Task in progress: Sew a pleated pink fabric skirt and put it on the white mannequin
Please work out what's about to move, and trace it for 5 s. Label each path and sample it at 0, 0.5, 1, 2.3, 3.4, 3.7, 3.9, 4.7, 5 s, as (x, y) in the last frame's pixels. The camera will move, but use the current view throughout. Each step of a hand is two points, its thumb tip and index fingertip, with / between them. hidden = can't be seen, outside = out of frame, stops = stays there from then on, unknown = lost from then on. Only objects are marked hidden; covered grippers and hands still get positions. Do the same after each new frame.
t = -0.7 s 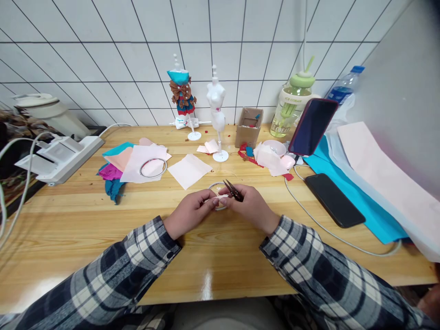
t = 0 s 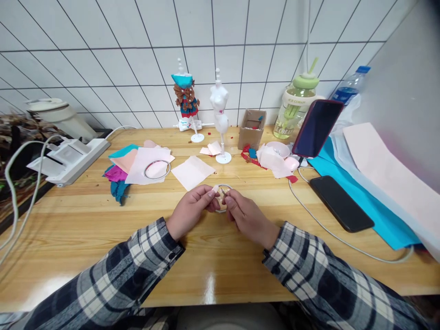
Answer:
small pale pink fabric strip: (216, 190) (220, 195) (219, 199) (219, 203) (210, 188) (209, 189) (218, 198) stops
black thread snips: (225, 197) (224, 200) (223, 203) hidden (238, 194) stops
left hand: (217, 191)/(219, 198) (222, 197)/(221, 203) (222, 199)/(221, 205) (222, 203)/(219, 212) (211, 189)/(209, 188) (211, 189)/(211, 186) (218, 198)/(218, 182) (219, 200)/(217, 190) (218, 203)/(218, 186)
right hand: (227, 197)/(225, 206) (224, 201)/(224, 210) (223, 199)/(225, 213) (223, 202)/(227, 215) (227, 198)/(227, 202) (228, 200)/(223, 183) (225, 202)/(221, 193) (228, 199)/(227, 200) (223, 201)/(223, 196)

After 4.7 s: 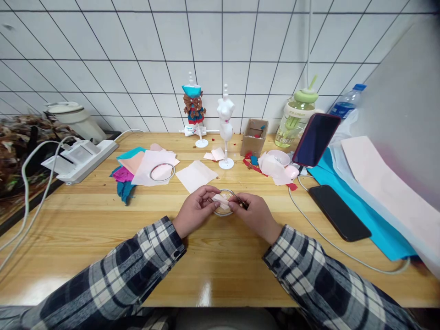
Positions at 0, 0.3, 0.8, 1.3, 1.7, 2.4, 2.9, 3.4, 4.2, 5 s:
small pale pink fabric strip: (220, 199) (221, 201) (216, 204) (193, 186) (202, 192) (200, 195) (215, 207) (215, 206) (204, 188) (204, 187)
black thread snips: (241, 202) (240, 202) (243, 203) (234, 207) (239, 198) (253, 195) (257, 195) stops
tiny pink fabric scraps: (225, 200) (225, 200) (225, 200) (225, 200) (225, 200) (225, 200) (218, 196) (225, 189) hidden hidden
left hand: (223, 204)/(220, 195) (221, 207)/(221, 190) (219, 200)/(217, 200) (199, 182)/(199, 180) (208, 188)/(206, 186) (199, 201)/(208, 196) (210, 207)/(222, 205) (210, 206)/(222, 205) (202, 191)/(211, 189) (203, 191)/(211, 190)
right hand: (230, 203)/(229, 205) (226, 205)/(225, 200) (229, 204)/(229, 200) (232, 208)/(233, 211) (236, 199)/(237, 201) (253, 196)/(252, 194) (228, 198)/(218, 200) (231, 194)/(227, 198) (260, 131)/(257, 130) (253, 173)/(251, 175)

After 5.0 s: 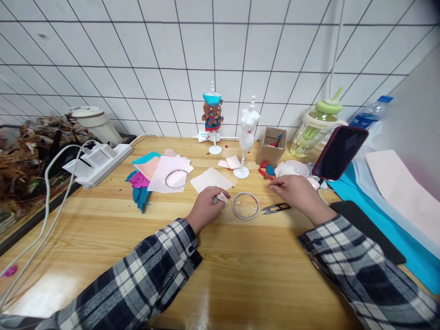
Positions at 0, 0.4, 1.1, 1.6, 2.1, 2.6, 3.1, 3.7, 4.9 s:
small pale pink fabric strip: (222, 197) (226, 209) (228, 210) (227, 209) (228, 207) (226, 205) (221, 201) (221, 201) (220, 195)
left hand: (221, 201)/(229, 200) (224, 210)/(232, 214) (225, 212)/(234, 215) (226, 210)/(235, 213) (225, 211)/(235, 213) (226, 209)/(234, 211) (221, 206)/(229, 206) (222, 204)/(229, 206) (232, 198)/(223, 200)
right hand: (273, 185)/(270, 186) (265, 195)/(264, 197) (258, 209)/(245, 208) (256, 209)/(246, 211) (255, 207)/(254, 208) (260, 196)/(257, 199) (281, 136)/(279, 135) (272, 145)/(268, 142) (242, 202)/(239, 189)

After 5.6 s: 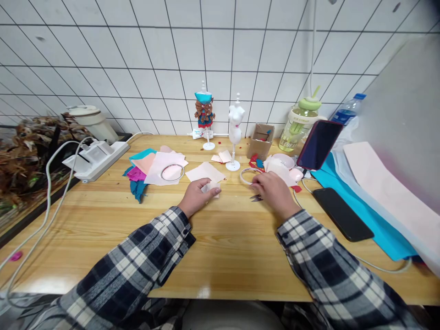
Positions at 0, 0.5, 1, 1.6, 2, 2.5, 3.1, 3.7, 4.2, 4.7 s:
small pale pink fabric strip: (212, 188) (227, 199) (233, 198) (244, 223) (227, 208) (230, 205) (231, 207) (235, 197) (236, 195) (235, 202)
silver metal ring: (252, 177) (262, 172) stops
left hand: (221, 189)/(213, 193) (232, 205)/(225, 199) (231, 200)/(226, 198) (246, 226)/(244, 225) (233, 195)/(230, 195) (234, 197)/(225, 178) (234, 200)/(230, 199) (240, 213)/(235, 202) (236, 203)/(232, 204) (231, 206)/(239, 192)
right hand: (252, 185)/(252, 186) (227, 203)/(228, 184) (245, 194)/(241, 189) (250, 207)/(240, 199) (234, 196)/(242, 174) (236, 199)/(231, 186) (238, 197)/(235, 195) (247, 187)/(247, 189) (250, 184)/(251, 187) (239, 198)/(240, 200)

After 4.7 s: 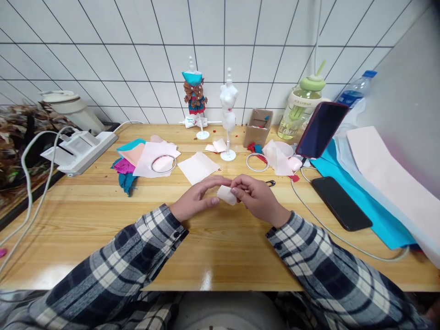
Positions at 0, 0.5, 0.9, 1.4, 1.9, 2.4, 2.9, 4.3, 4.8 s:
left hand: (222, 199)/(231, 183) (226, 190)/(225, 186) (227, 190)/(228, 184) (220, 191)/(224, 194) (227, 192)/(231, 191) (228, 189)/(227, 189) (233, 198)/(230, 193) (227, 188)/(225, 186) (226, 189)/(223, 185)

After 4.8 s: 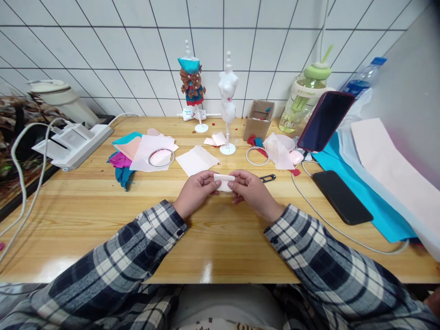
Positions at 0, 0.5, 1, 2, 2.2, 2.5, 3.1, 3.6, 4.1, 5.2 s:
small pale pink fabric strip: (224, 182) (224, 185) (224, 187) (224, 180) (220, 179) (219, 179) (217, 172) (226, 160) (230, 164) (231, 166)
black thread snips: (267, 179) (267, 179) (267, 179) (267, 179) (267, 179) (267, 179) (257, 181) (243, 178) (237, 188) (238, 189)
left hand: (225, 182)/(222, 179) (221, 183)/(222, 181) (219, 183)/(224, 183) (226, 179)/(228, 178) (224, 177)/(225, 179) (224, 178)/(223, 178) (221, 170)/(218, 172) (228, 156)/(225, 159) (231, 163)/(230, 166) (235, 164)/(233, 168)
right hand: (227, 185)/(229, 178) (230, 185)/(226, 181) (227, 180)/(225, 184) (230, 177)/(232, 180) (227, 177)/(228, 179) (226, 179)/(227, 182) (264, 183)/(259, 182) (241, 174)/(235, 181) (231, 179)/(227, 189) (230, 180)/(226, 190)

